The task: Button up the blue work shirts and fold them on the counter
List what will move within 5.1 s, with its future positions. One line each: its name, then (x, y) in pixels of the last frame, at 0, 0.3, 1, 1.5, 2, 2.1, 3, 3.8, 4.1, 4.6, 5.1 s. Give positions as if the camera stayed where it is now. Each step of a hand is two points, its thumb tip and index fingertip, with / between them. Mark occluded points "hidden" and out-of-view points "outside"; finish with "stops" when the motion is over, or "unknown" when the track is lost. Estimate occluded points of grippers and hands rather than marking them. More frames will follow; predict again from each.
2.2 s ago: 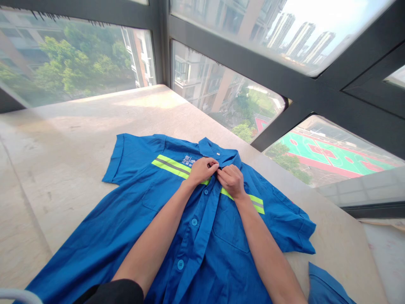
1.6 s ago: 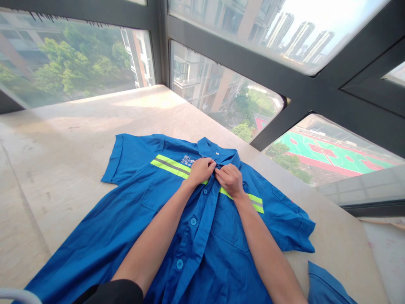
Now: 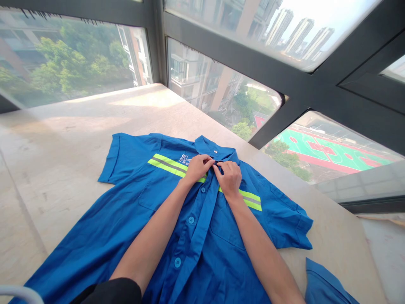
blue work shirt with reflective stripes and small chest logo: (197, 233) (196, 233) (196, 231) (196, 229) (196, 228) (195, 228) (190, 233) (180, 238) (173, 245) (182, 236) (178, 258)
left hand: (213, 161)/(214, 163) (211, 162)/(214, 162) (210, 167)/(211, 161) (203, 170)/(202, 157) (196, 164)/(194, 157) (195, 166)/(195, 164) (192, 270)/(183, 254) outside outside (121, 292)/(123, 247) outside
right hand: (215, 165)/(217, 165) (225, 161)/(222, 162) (221, 163)/(221, 154) (220, 162)/(227, 152) (221, 161)/(226, 153) (222, 163)/(223, 157) (218, 174)/(216, 166) (194, 175)/(203, 163) (193, 182)/(207, 168) (195, 218)/(206, 196) (197, 236)/(206, 213)

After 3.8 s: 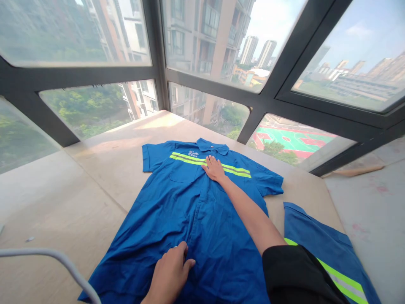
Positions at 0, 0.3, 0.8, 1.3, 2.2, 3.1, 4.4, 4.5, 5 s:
blue work shirt with reflective stripes and small chest logo: (201, 200) (198, 202) (202, 199) (203, 203) (204, 216) (200, 220) (206, 197) (206, 196) (202, 192)
left hand: (188, 259)/(187, 258) (175, 251)/(175, 245) (174, 226)/(168, 206) (143, 279)/(142, 248) (110, 291)/(100, 269) (139, 197)/(143, 199) (161, 154)/(156, 155) (160, 153)/(154, 153) (155, 151)/(152, 150)
right hand: (202, 164)/(206, 157) (203, 167)/(210, 159) (208, 189)/(212, 177) (211, 196)/(214, 184) (183, 301)/(179, 280) outside outside/(197, 292) (221, 268)/(215, 247) (238, 217)/(242, 202)

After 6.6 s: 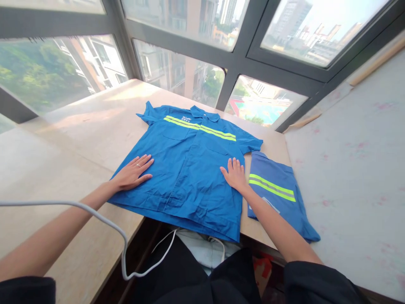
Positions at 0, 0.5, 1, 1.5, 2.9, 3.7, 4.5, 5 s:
blue work shirt with reflective stripes and small chest logo: (192, 154) (190, 151) (194, 140) (192, 139) (191, 144) stops
left hand: (151, 176)/(154, 161) (127, 185)/(130, 168) (145, 164)/(142, 153) (162, 183)/(164, 181) (170, 197)/(177, 182) (180, 200)/(186, 195) (183, 196)/(183, 197) (185, 193)/(177, 189)
right hand: (221, 168)/(230, 160) (222, 167)/(231, 158) (222, 145)/(231, 139) (199, 189)/(202, 188) (191, 199)/(187, 186) (194, 185)/(195, 189) (196, 188)/(187, 180) (191, 189)/(188, 189)

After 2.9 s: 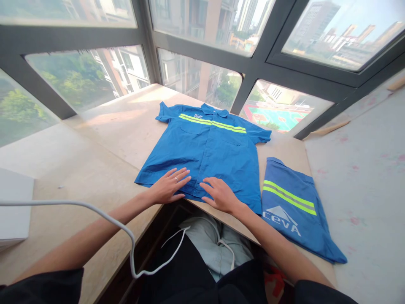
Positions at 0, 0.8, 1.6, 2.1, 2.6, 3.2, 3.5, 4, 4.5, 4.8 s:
left hand: (183, 194)/(190, 181) (192, 198)/(197, 194) (195, 195)/(194, 195) (197, 192)/(190, 187) (199, 189)/(193, 185) (196, 188)/(189, 185) (197, 187)/(191, 184) (195, 188)/(192, 183) (198, 188)/(191, 183) (198, 187)/(191, 181)
right hand: (203, 198)/(200, 185) (207, 185)/(207, 189) (209, 188)/(200, 179) (204, 188)/(200, 188) (204, 186)/(202, 187) (201, 184)/(199, 184) (201, 184)/(199, 185) (200, 184)/(199, 185) (200, 185)/(197, 185) (199, 189)/(197, 184)

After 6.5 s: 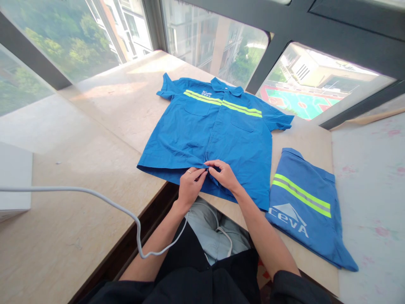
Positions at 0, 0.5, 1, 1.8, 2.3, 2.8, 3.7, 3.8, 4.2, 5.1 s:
left hand: (206, 172)/(209, 171) (206, 173)/(209, 172) (208, 175)/(209, 171) (203, 176)/(205, 177) (202, 179)/(204, 180) (206, 176)/(207, 173) (206, 178)/(209, 179) (207, 179)/(209, 179) (205, 179)/(209, 175) (207, 174)/(206, 173)
right hand: (210, 168)/(203, 165) (208, 170)/(205, 167) (208, 167)/(206, 168) (205, 170)/(204, 172) (207, 169)/(206, 172) (208, 169)/(208, 172) (210, 168)/(211, 173) (211, 168)/(212, 173) (210, 169)/(211, 173) (208, 168)/(207, 172)

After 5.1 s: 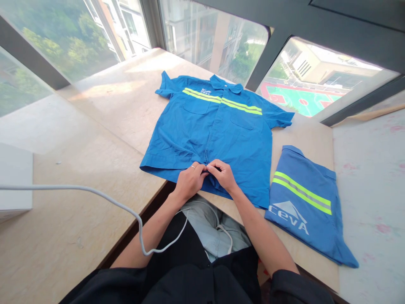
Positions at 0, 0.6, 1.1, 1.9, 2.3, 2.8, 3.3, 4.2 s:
left hand: (206, 173)/(206, 171) (203, 175)/(201, 177) (195, 168)/(190, 170) (181, 159)/(179, 168) (166, 171)/(171, 181) (191, 160)/(186, 144) (182, 163)/(180, 151) (256, 128)/(257, 116)
right hand: (208, 166)/(207, 171) (207, 167)/(206, 171) (201, 175)/(200, 168) (209, 180)/(206, 182) (207, 192)/(202, 190) (215, 191)/(221, 173) (220, 191)/(217, 178) (284, 118)/(288, 114)

